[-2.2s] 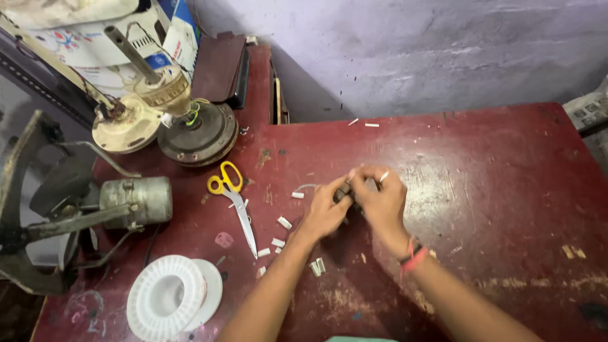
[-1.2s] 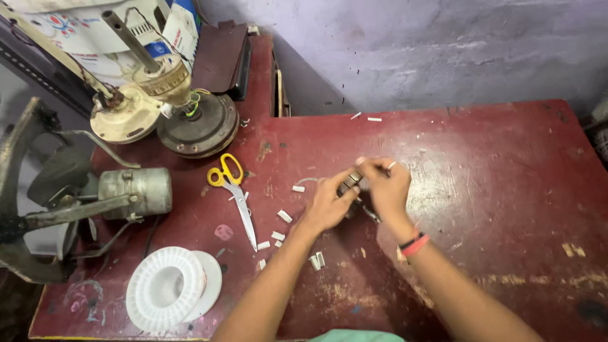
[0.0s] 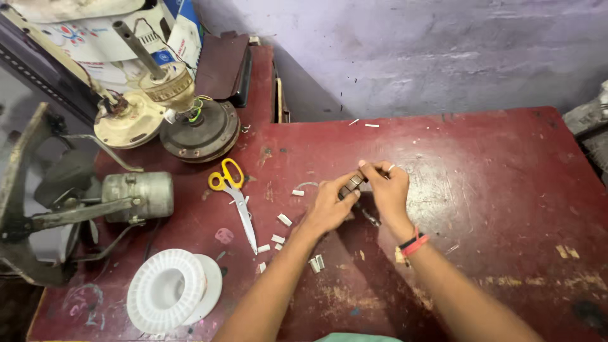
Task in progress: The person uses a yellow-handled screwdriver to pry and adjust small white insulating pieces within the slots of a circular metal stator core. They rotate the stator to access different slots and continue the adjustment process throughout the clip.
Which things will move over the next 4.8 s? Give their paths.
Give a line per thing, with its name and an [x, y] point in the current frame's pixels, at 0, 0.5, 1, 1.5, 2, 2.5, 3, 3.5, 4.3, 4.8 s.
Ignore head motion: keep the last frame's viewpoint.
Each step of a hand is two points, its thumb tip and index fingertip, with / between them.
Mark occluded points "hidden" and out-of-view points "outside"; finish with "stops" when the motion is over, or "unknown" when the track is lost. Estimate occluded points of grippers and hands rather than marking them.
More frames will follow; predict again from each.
left hand: [351, 195]/[354, 176] [350, 192]/[358, 167] [348, 193]/[356, 170] [350, 194]/[354, 175] [350, 194]/[354, 172] [354, 192]/[357, 180] [361, 188]/[355, 174] [356, 185]/[352, 166] stops
right hand: [358, 171]/[358, 178] [352, 179]/[358, 177] [359, 170]/[362, 171] [359, 169]/[358, 177] [360, 173]/[358, 173] [358, 173]/[362, 170] [374, 165]/[372, 160] [361, 171]/[360, 171] [363, 161]/[364, 177] [358, 168]/[361, 161]

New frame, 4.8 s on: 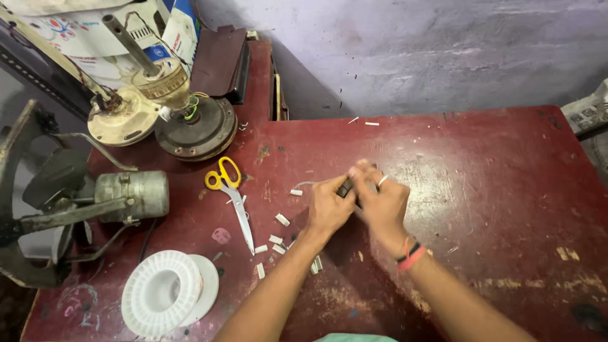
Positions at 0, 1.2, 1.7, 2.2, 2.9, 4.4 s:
right hand: [359, 168]/[363, 160] [368, 166]/[369, 166] [351, 175]/[354, 173] [361, 166]/[364, 177] [353, 171]/[353, 167] [359, 177]/[358, 166]

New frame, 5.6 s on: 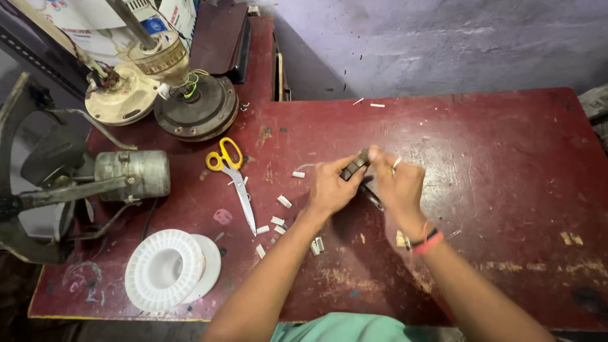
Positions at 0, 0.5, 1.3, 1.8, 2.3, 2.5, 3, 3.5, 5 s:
round slotted metal stator core: [354, 167] [349, 174] [360, 168] [362, 168] [358, 174] [361, 169] [358, 178] [355, 182] [353, 183]
dark abrasive strip: hidden [381, 157] [381, 160] [381, 162] [376, 156] [375, 154] [370, 148] [374, 149] [377, 151]
left hand: [360, 171]/[358, 155] [361, 171]/[362, 162] [355, 199]/[356, 145] [365, 185]/[363, 144] [363, 182]/[363, 150] stops
right hand: [373, 157]/[372, 158] [361, 158]/[362, 155] [364, 186]/[370, 177] [384, 161]/[383, 155] [372, 172]/[369, 157] [376, 163]/[369, 152] [363, 156]/[359, 149] [365, 153]/[366, 142] [371, 157]/[370, 147]

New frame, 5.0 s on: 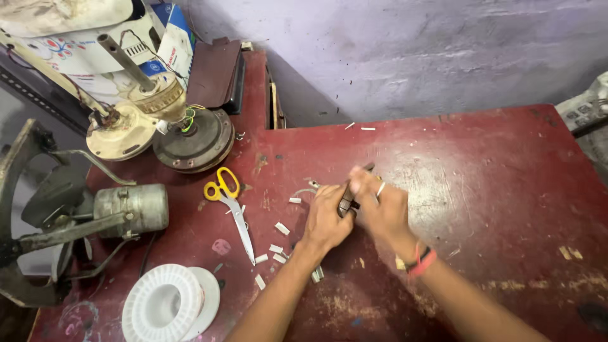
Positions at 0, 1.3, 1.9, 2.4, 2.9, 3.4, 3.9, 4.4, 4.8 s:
round slotted metal stator core: [346, 202] [362, 197] [358, 188] [362, 187] [352, 212] [347, 222] [351, 222] [344, 217] [339, 208]
dark abrasive strip: [366, 171] hidden [395, 197] [404, 190] [407, 207] [404, 223] [389, 221] hidden hidden
left hand: [352, 205]/[351, 181] [350, 188]/[365, 169] [354, 181]/[354, 157] [353, 181]/[355, 164] [348, 241]/[363, 229] [363, 243]/[328, 198] [366, 229]/[342, 179] [356, 223]/[342, 182] [334, 178]/[335, 180]
right hand: [360, 177]/[359, 167] [374, 202]/[369, 177] [380, 194]/[383, 183] [392, 189]/[394, 176] [394, 196]/[396, 187] [393, 213]/[394, 203] [381, 214]/[379, 202] [360, 222]/[359, 204] [356, 225]/[360, 199]

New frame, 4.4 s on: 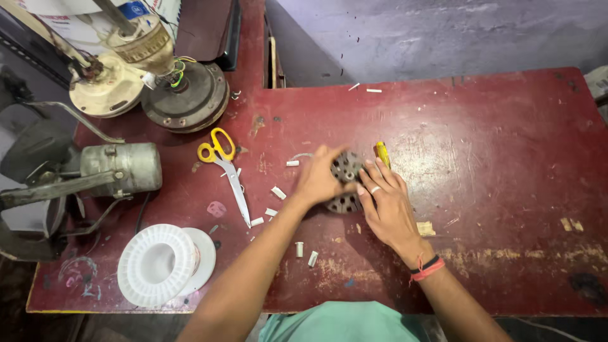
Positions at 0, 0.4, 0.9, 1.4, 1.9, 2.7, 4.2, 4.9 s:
round slotted metal stator core: [344, 182] [339, 173] [340, 174] [339, 174] [338, 173] [339, 170] [337, 171] [340, 189]
left hand: [356, 189]/[344, 146] [335, 141]/[336, 144] [344, 141]/[334, 150] [341, 136]/[335, 148] [337, 135]/[333, 152] [336, 134]/[331, 151] [332, 136]/[327, 151] [332, 155]/[328, 172]
right hand: [361, 188]/[361, 169] [356, 190]/[362, 164] [345, 190]/[357, 159] [330, 191]/[352, 154] [330, 193]/[353, 156] [330, 192]/[352, 156] [332, 187]/[348, 159] [333, 207]/[349, 177]

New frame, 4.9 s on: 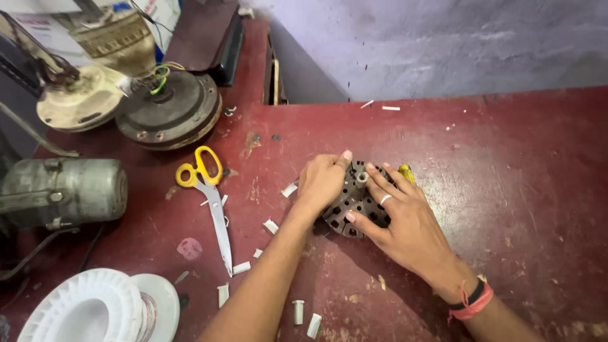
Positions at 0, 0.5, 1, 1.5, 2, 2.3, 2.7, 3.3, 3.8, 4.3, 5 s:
round slotted metal stator core: [355, 199] [353, 201] [356, 198] [352, 194] [351, 192] [351, 189] [355, 191] [358, 185] stops
yellow-handled screwdriver: [412, 184] [412, 184] [412, 184] [412, 184] [412, 184] [412, 184] [412, 184] [412, 184] [430, 231] [466, 145] [450, 147]
dark abrasive strip: hidden hidden hidden hidden hidden hidden hidden [438, 245] [495, 287] stops
left hand: [346, 153]/[340, 178] [346, 156]/[344, 171] [352, 154]/[346, 168] [348, 144]/[351, 164] [347, 151]/[349, 165] [349, 150]/[347, 163] [351, 148]/[350, 162] [322, 125]/[320, 126] [360, 149]/[348, 149] [364, 164]/[359, 160] [356, 163]/[360, 157]
right hand: [350, 218]/[370, 178] [348, 227]/[370, 179] [348, 235]/[372, 178] [345, 238]/[374, 173] [344, 229]/[372, 164] [352, 231]/[373, 168] [349, 239]/[371, 171] [441, 164]/[427, 142] [427, 224]/[446, 223] [455, 148]/[452, 161] [406, 160]/[402, 159]

